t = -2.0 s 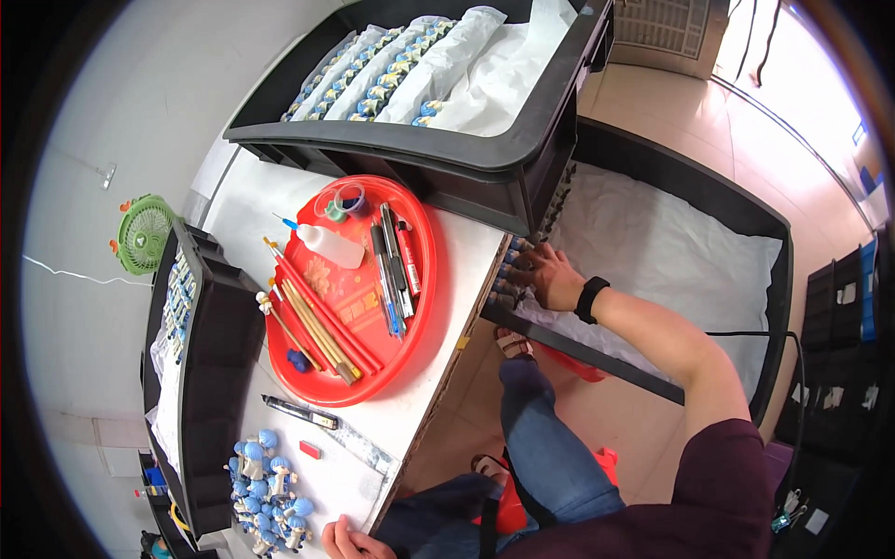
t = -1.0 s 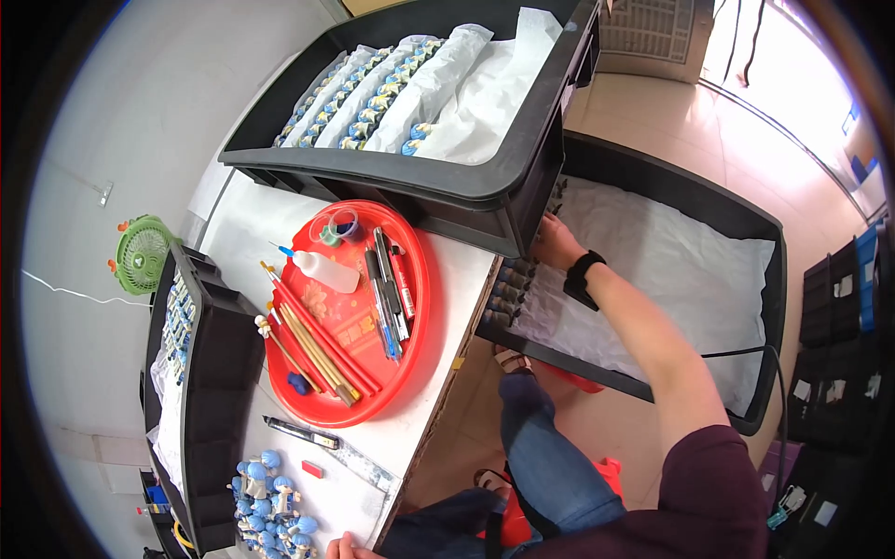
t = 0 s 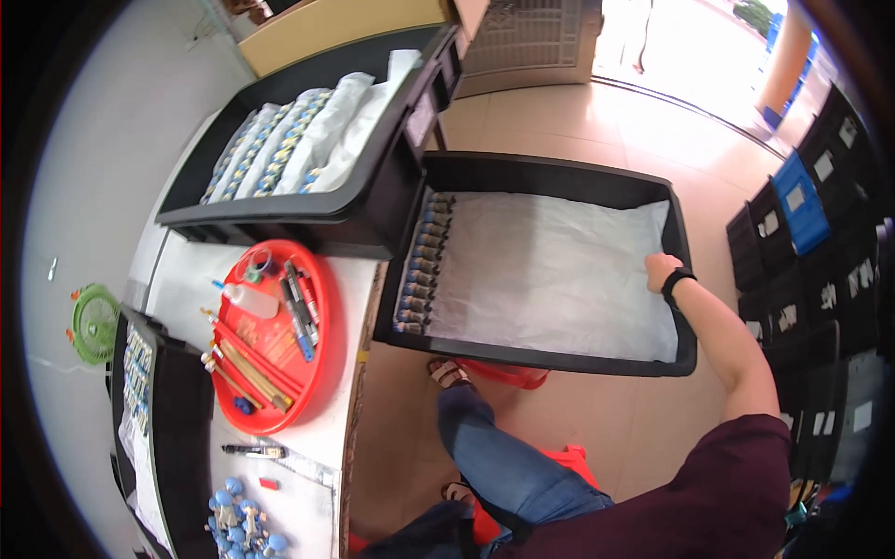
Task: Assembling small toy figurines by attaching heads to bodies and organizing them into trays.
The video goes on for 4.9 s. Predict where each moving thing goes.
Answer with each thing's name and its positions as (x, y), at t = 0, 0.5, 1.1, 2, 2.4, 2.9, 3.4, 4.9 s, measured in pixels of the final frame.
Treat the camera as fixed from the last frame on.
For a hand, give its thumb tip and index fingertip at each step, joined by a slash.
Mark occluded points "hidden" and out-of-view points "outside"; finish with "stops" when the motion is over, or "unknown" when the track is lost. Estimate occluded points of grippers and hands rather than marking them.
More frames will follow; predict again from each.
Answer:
white tissue paper sheet: (548, 275) (481, 264) (444, 245) (439, 302) (449, 309) (443, 314) (456, 321) (412, 282)
left hand: outside/(342, 556) (496, 376)/(494, 348) unknown
right hand: (655, 275)/(652, 268) (461, 201)/(458, 190) (489, 181)/(478, 172) unknown

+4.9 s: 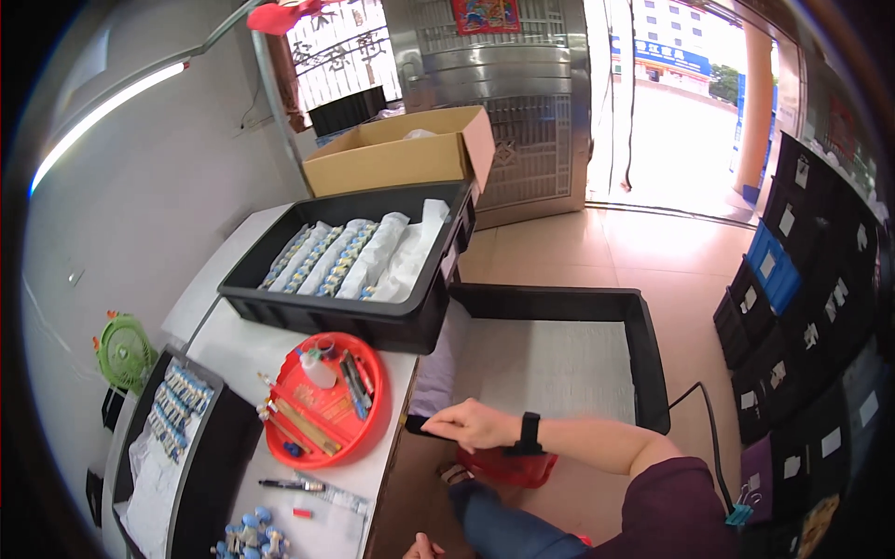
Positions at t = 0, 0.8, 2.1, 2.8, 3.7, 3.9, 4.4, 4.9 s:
blue-haired toy figurine: hidden outside outside outside (465, 410) hidden hidden hidden
left hand: (418, 533)/(437, 551) outside outside outside outside outside outside outside
right hand: (433, 427)/(427, 433) (297, 558)/outside outside outside (475, 415)/(473, 406) (464, 421)/(463, 413) (480, 390)/(471, 384) outside

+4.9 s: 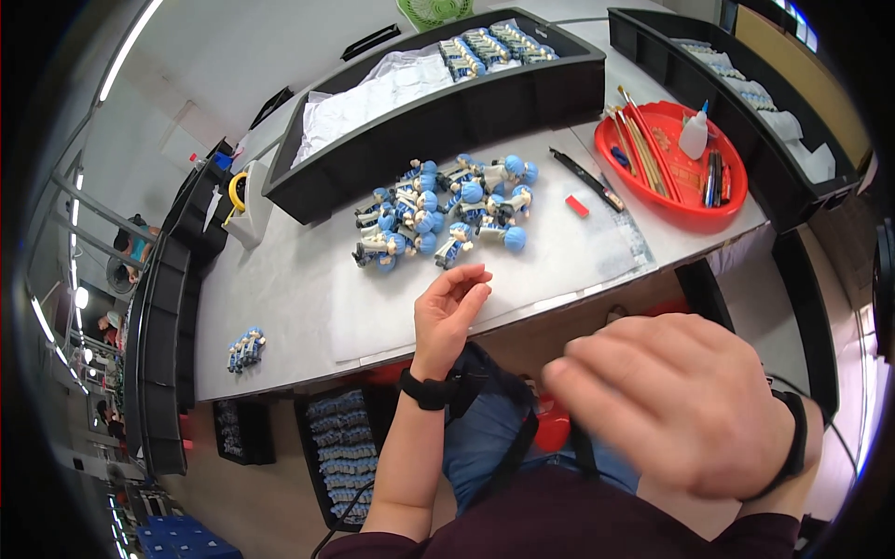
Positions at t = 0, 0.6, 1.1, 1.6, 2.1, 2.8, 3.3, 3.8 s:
blue-haired toy figurine: (453, 246) (453, 246) (453, 246) (453, 246) (471, 237) (474, 267) stops
left hand: (483, 291)/(480, 268) (491, 295)/(490, 270) (480, 294)/(480, 270) (500, 286)/(501, 263) (470, 259)/(455, 224) (489, 288)/(460, 247) (496, 296)/(465, 244) (494, 298)/(466, 248)
right hand: (608, 408)/(587, 367) outside (456, 555)/(410, 555) (432, 514)/(370, 514) (514, 309)/(506, 288) (491, 308)/(486, 271) stops

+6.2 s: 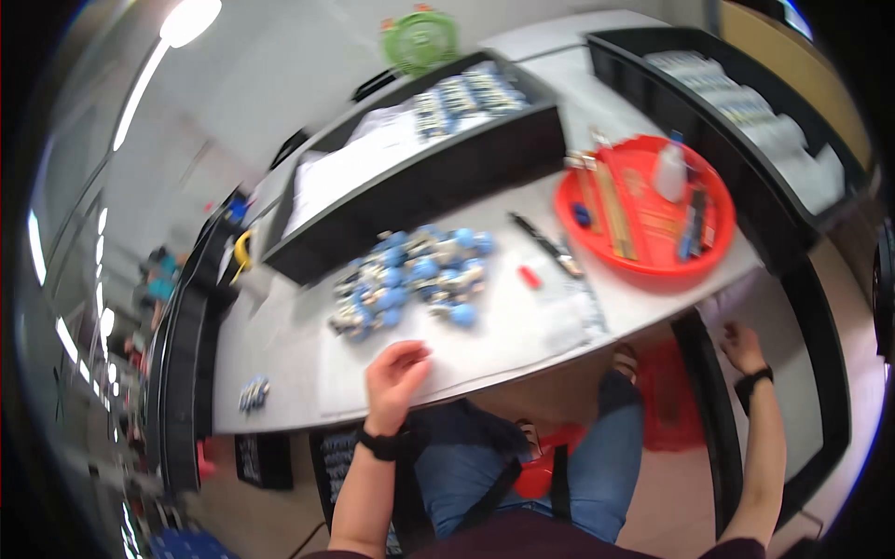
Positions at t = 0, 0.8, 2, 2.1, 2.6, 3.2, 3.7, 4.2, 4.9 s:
blue-haired toy figurine: (453, 310) (448, 345) (443, 348) (443, 348) (436, 348) (444, 357) (457, 366) (458, 368) (460, 376)
small red eraser: (529, 277) (529, 277) (529, 277) (529, 277) (529, 277) (529, 277) (526, 292) (523, 360) (475, 355)
left hand: (429, 364)/(424, 343) (436, 346)/(441, 311) (420, 347)/(430, 323) (421, 346)/(431, 324) (416, 344)/(423, 322) (448, 368)/(444, 338) (459, 383)/(460, 352) (464, 389)/(461, 356) (470, 401)/(458, 373)
right hand: (727, 342)/(731, 327) (504, 379)/(500, 342) (452, 355)/(455, 321) (450, 357)/(453, 322) (447, 369)/(448, 327) (482, 318)/(481, 292) (526, 293)/(529, 279) (515, 370)/(518, 344) (479, 357)/(478, 346)

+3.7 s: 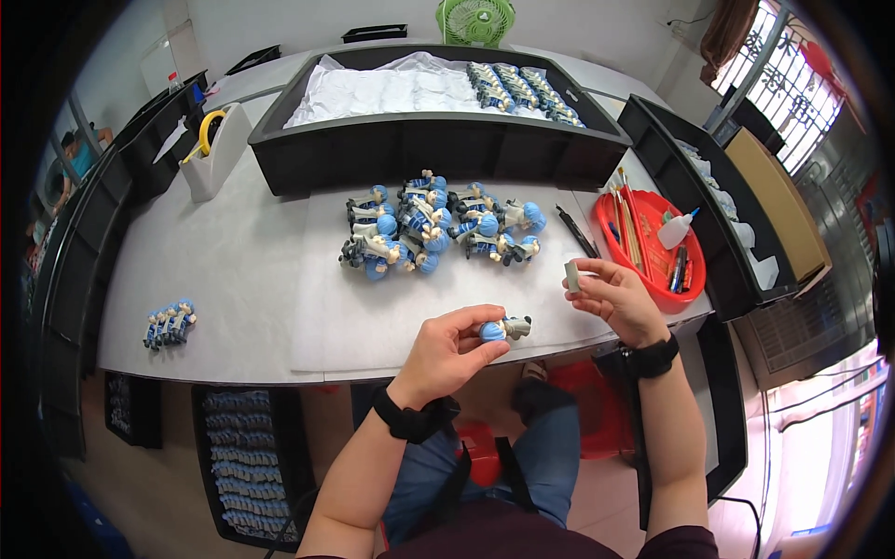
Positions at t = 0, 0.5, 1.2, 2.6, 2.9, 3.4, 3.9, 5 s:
blue-haired toy figurine: (505, 330) (506, 332) (502, 341) (509, 336) (505, 335) (500, 323) (495, 308) (657, 352)
small red eraser: (572, 277) (564, 335) (519, 323) (526, 313) (543, 306) (565, 289) (586, 273) (586, 273)
left hand: (501, 348)/(503, 316) (505, 355)/(506, 321) (506, 369)/(496, 338) (513, 362)/(500, 339) (509, 360)/(498, 335) (487, 336)/(492, 298) (475, 311)/(476, 283) (450, 323)/(452, 296)
right hand: (583, 277)/(573, 267) (562, 342)/(559, 321) (526, 325)/(530, 314) (533, 315)/(538, 310) (548, 305)/(558, 297) (546, 284)/(550, 260) (500, 337)/(509, 299) (662, 365)/(663, 336)

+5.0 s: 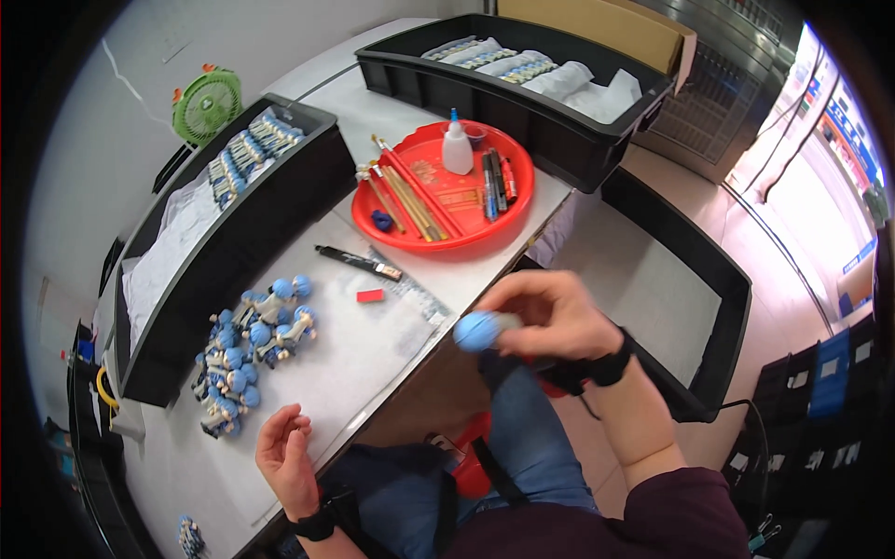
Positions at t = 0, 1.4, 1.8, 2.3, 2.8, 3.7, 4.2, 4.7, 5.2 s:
blue-haired toy figurine: hidden hidden (233, 412) (280, 418) (301, 398) (306, 396) (306, 395) (303, 395) (306, 404)
left hand: (298, 433)/(286, 410) (265, 425)/(247, 396) (232, 422)/(232, 406) (290, 433)/(268, 402) (316, 418)/(282, 379) (308, 414)/(291, 379) (308, 414)/(291, 379) (309, 416)/(282, 379) (298, 421)/(282, 393)
right hand: (504, 342)/(482, 308) (547, 292)/(541, 281) (381, 408)/(372, 400) (328, 424)/(309, 395) (326, 422)/(305, 386) (325, 408)/(312, 379) (323, 408)/(311, 379) (331, 413)/(307, 379) (323, 400)/(312, 385)

